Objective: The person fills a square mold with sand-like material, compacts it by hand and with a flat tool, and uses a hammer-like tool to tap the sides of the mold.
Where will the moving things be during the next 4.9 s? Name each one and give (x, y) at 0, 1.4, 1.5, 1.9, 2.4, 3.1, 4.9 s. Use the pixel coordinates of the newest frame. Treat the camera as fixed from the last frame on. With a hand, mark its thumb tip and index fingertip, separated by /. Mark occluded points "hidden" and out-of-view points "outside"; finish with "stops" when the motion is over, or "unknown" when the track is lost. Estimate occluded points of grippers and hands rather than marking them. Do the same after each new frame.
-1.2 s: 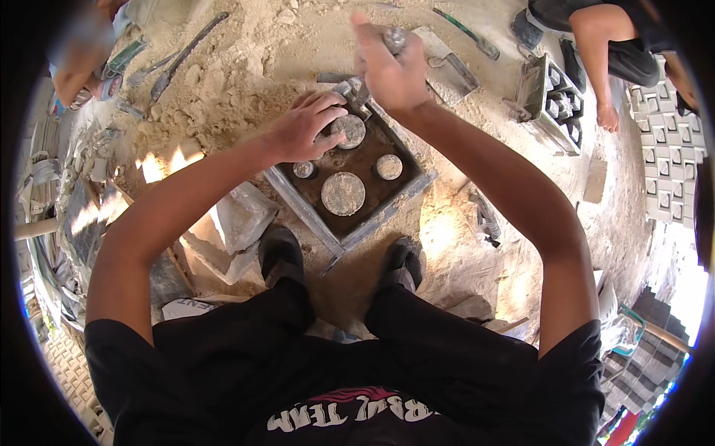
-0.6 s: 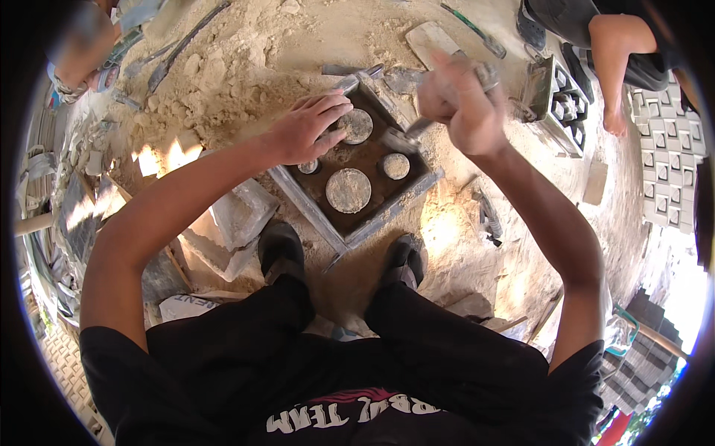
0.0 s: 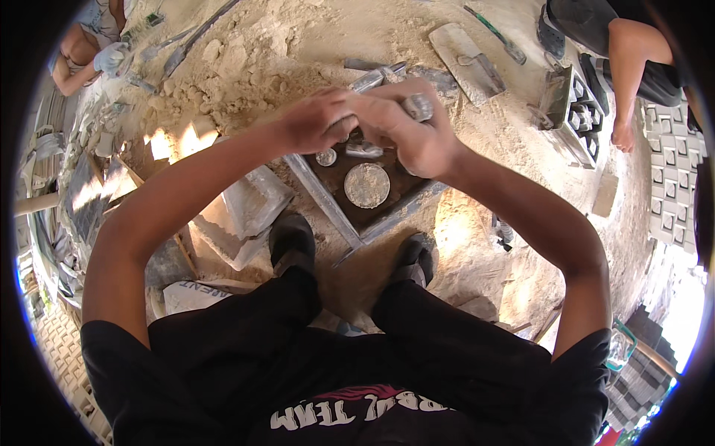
metal hammer-like tamping tool: (385, 132) (422, 187) (422, 187) (425, 176) (361, 141) (344, 147) (330, 93)
left hand: (351, 125)/(356, 116) (342, 145)/(348, 127) (344, 145)/(348, 127) (343, 141)/(345, 124) (336, 137)/(343, 127) (323, 166)/(325, 146) (322, 119)/(323, 100)
right hand: (356, 97)/(355, 131) (434, 133)/(444, 195) (427, 142)/(433, 195) (523, 102)/(505, 173) (332, 140)/(354, 161) (324, 155)/(342, 161) (288, 26)/(333, 75)

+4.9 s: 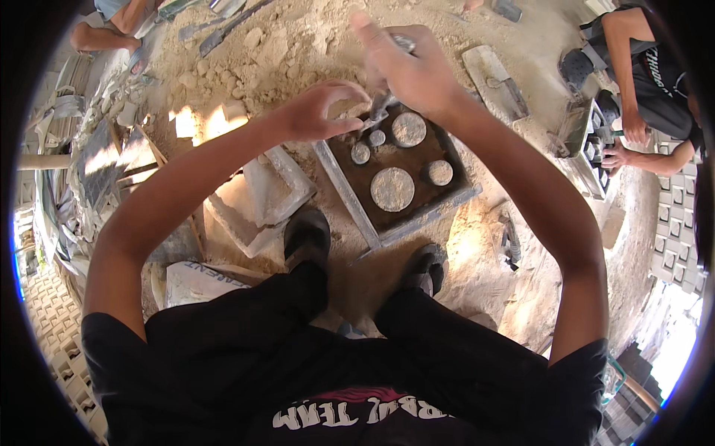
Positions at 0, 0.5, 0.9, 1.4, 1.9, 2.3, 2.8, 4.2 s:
metal hammer-like tamping tool: (382, 95) (427, 85) (454, 85) (463, 91) (454, 78) (461, 91) (482, 119) (471, 105)
left hand: (359, 120)/(361, 102) (355, 97)/(343, 104) (390, 92)/(384, 86) (415, 145)/(398, 107) (415, 147)/(398, 110) (413, 147)/(397, 109) (416, 146)/(401, 109) (405, 117)/(398, 88)
right hand: (354, 25)/(386, 79) (409, 43)/(428, 92) (449, 40)/(453, 84) (471, 54)/(466, 92) (448, 44)/(451, 76) (451, 56)/(458, 90) (491, 80)/(485, 119) (436, 120)/(448, 130)

